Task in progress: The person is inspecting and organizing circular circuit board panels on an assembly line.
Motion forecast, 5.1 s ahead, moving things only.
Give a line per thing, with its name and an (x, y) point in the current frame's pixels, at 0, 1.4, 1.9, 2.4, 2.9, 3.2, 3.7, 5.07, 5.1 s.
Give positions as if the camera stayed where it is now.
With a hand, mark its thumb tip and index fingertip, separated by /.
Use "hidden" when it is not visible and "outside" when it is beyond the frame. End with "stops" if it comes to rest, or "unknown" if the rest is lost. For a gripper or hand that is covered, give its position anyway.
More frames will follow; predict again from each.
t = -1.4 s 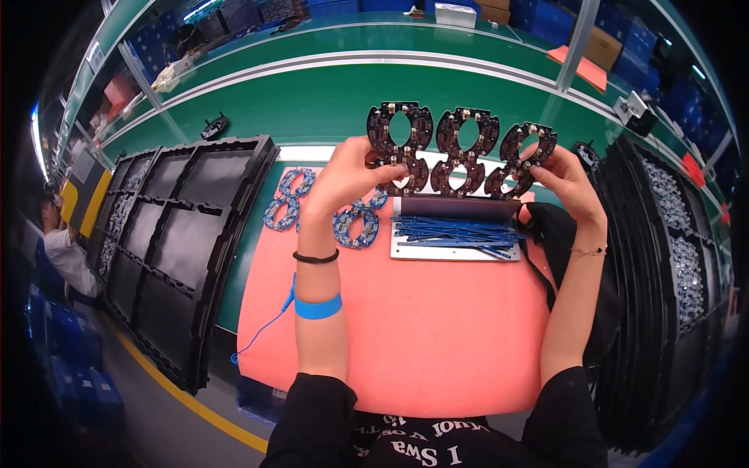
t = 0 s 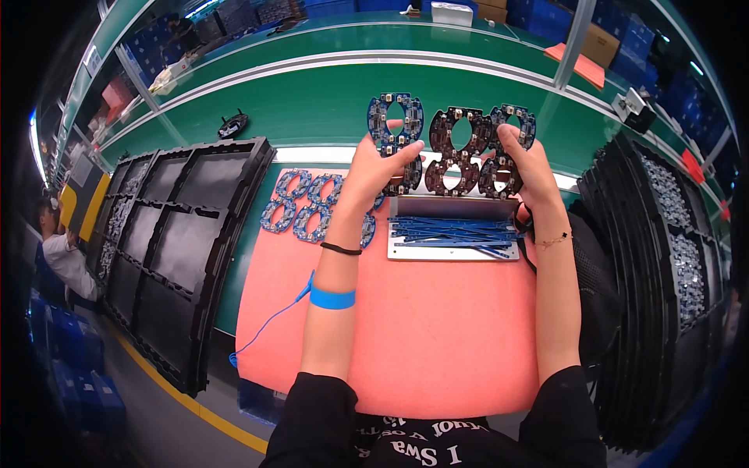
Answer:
figure-eight blue circuit board panel: (396, 143) (454, 151) (426, 151) (420, 159) (409, 179) (396, 170) (380, 168) (264, 281) (264, 281)
figure-eight blue circuit board panel: (455, 152) (464, 146) (464, 152) (447, 160) (418, 177) (404, 170) (390, 166) (307, 297) (307, 297)
blue ring circuit board panel: (507, 150) (510, 153) (514, 137) (468, 133) (458, 139) (457, 143) (463, 130) (372, 276) (374, 274)
left hand: (420, 145)/(402, 129) (471, 166)/(465, 156) (442, 172)/(432, 158) (436, 190)/(429, 169) (423, 197)/(421, 180) (416, 187)/(415, 169) (401, 180)/(400, 166) (321, 252)/(322, 210) (335, 245)/(349, 212)
right hand: (500, 127)/(491, 132) (513, 130)/(504, 106) (527, 126)/(513, 120) (442, 93)/(445, 113) (438, 84)/(452, 108) (438, 80)/(458, 112) (459, 67)/(467, 100) (358, 189)/(344, 219) (359, 182)/(345, 214)

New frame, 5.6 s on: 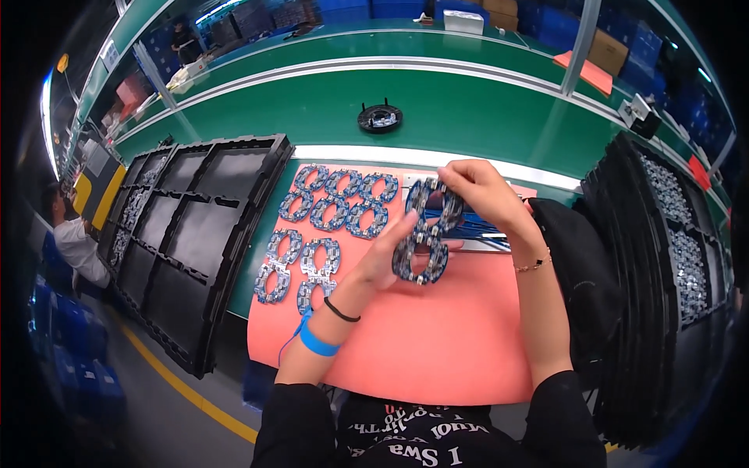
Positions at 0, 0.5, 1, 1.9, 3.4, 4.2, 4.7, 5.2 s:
blue ring circuit board panel: (427, 230) (416, 238) (412, 240) (403, 240) (381, 231) (410, 259) (408, 266) (396, 266)
blue ring circuit board: hidden hidden hidden (412, 208) (394, 189) (432, 231) (442, 246) (558, 195)
left hand: (411, 206)/(443, 207) (385, 204)/(400, 237) (375, 207)/(392, 241) (405, 218)/(407, 225) (371, 204)/(385, 217) (411, 232)/(413, 228) (405, 228)/(411, 222) (390, 211)/(404, 213)
right hand: (437, 171)/(449, 195) (410, 186)/(427, 209) (401, 188)/(416, 212) (407, 181)/(411, 185) (410, 186)/(404, 178) (408, 214)/(412, 198) (403, 220)/(409, 208) (529, 165)/(532, 157)

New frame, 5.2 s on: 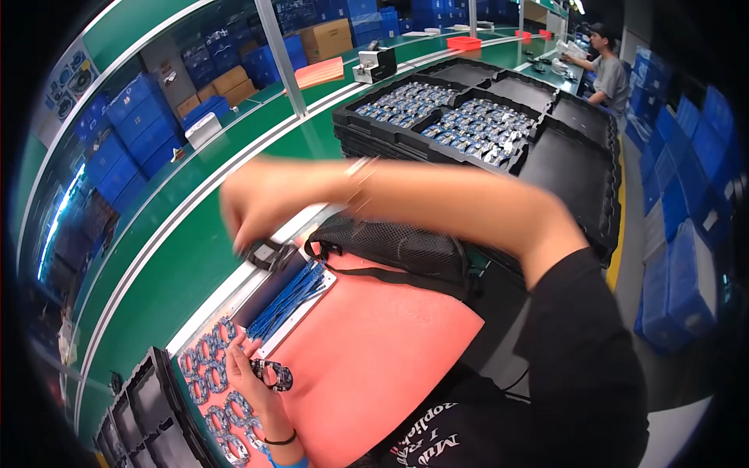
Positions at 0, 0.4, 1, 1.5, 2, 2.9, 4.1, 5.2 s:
blue ring circuit board panel: (272, 374) (284, 377) (324, 353) (351, 303) (355, 288) (349, 274) (562, 162) (574, 201)
blue ring circuit board: (264, 254) (537, 150) (534, 178) stops
left hand: (230, 348)/(241, 339) (241, 347)/(261, 346) (271, 311)/(302, 303) (296, 263)/(327, 243) (295, 257)/(326, 241) (305, 236)/(336, 236) (336, 253)/(351, 230) (329, 257)/(352, 231)
right hand: (251, 243)/(253, 232) (534, 126)/(533, 131) (538, 170)/(535, 160) (539, 177)/(538, 164) (372, 269)/(393, 282) (387, 276)/(393, 279) (567, 153)/(566, 153) (563, 207)/(557, 186)

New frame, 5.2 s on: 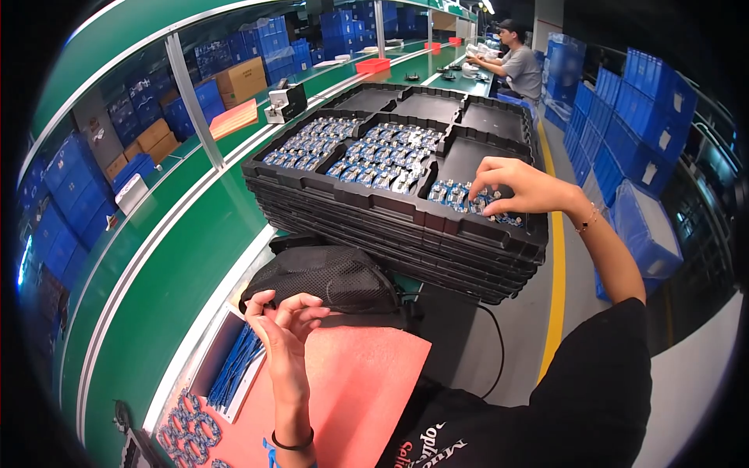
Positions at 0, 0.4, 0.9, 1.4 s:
right hand: (487, 214)/(477, 195) (483, 210)/(476, 189) (494, 217)/(492, 186) (498, 215)/(491, 190)

